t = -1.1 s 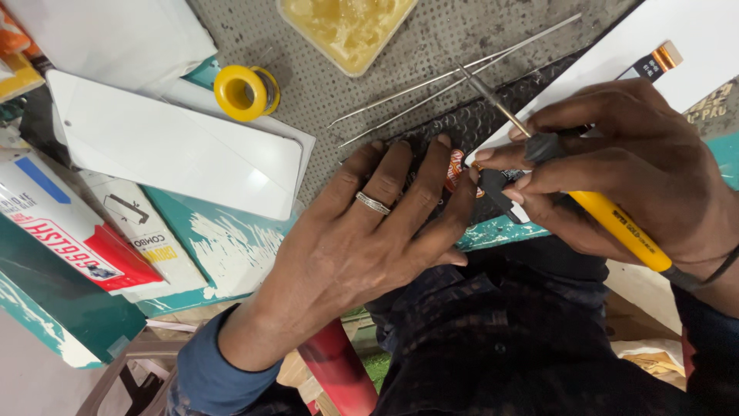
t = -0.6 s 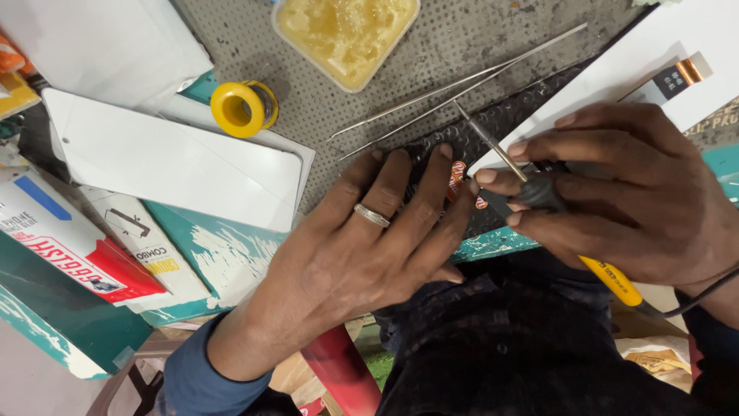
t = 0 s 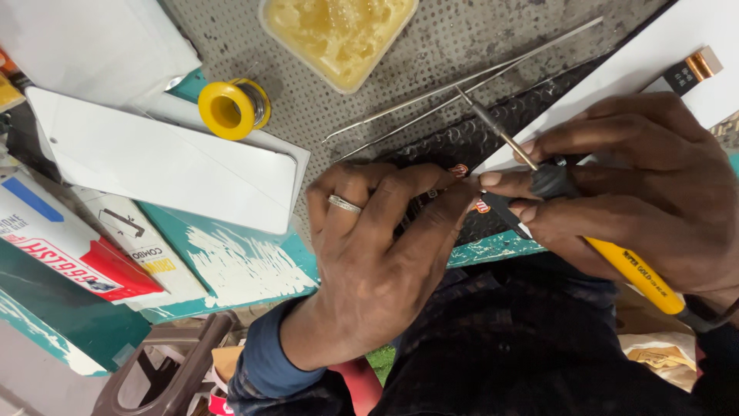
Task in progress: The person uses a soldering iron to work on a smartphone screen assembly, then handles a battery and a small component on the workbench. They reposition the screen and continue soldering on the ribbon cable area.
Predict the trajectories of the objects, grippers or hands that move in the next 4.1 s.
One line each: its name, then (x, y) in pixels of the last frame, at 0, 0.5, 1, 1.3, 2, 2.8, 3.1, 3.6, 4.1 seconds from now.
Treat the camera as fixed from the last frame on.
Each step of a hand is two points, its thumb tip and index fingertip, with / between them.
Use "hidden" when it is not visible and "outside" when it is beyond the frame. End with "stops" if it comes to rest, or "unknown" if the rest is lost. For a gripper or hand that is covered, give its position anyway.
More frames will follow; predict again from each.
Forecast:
yellow soldering iron: (570, 201) (568, 201) (571, 187) (597, 178) (605, 170) (601, 168) (601, 169) (603, 171) (606, 179)
white phone screen assembly with ribbon cable: (635, 90) (634, 91) (634, 90) (638, 87) (649, 97) (657, 100) (649, 97) (648, 88) (647, 90)
left hand: (466, 207)/(469, 176) (444, 208)/(461, 168) (457, 206)/(466, 175) (462, 205)/(469, 178) (460, 194)/(473, 162) (460, 198)/(487, 154) (480, 237)/(493, 182) (483, 247)/(484, 180) (463, 250)/(481, 189)
right hand: (523, 239)/(534, 214) (517, 227)/(533, 210) (513, 227)/(533, 198) (554, 216)/(560, 194) (552, 203)/(562, 192) (557, 196)/(567, 191) (552, 203)/(565, 196) (552, 201)/(563, 194) (555, 214)/(561, 199)

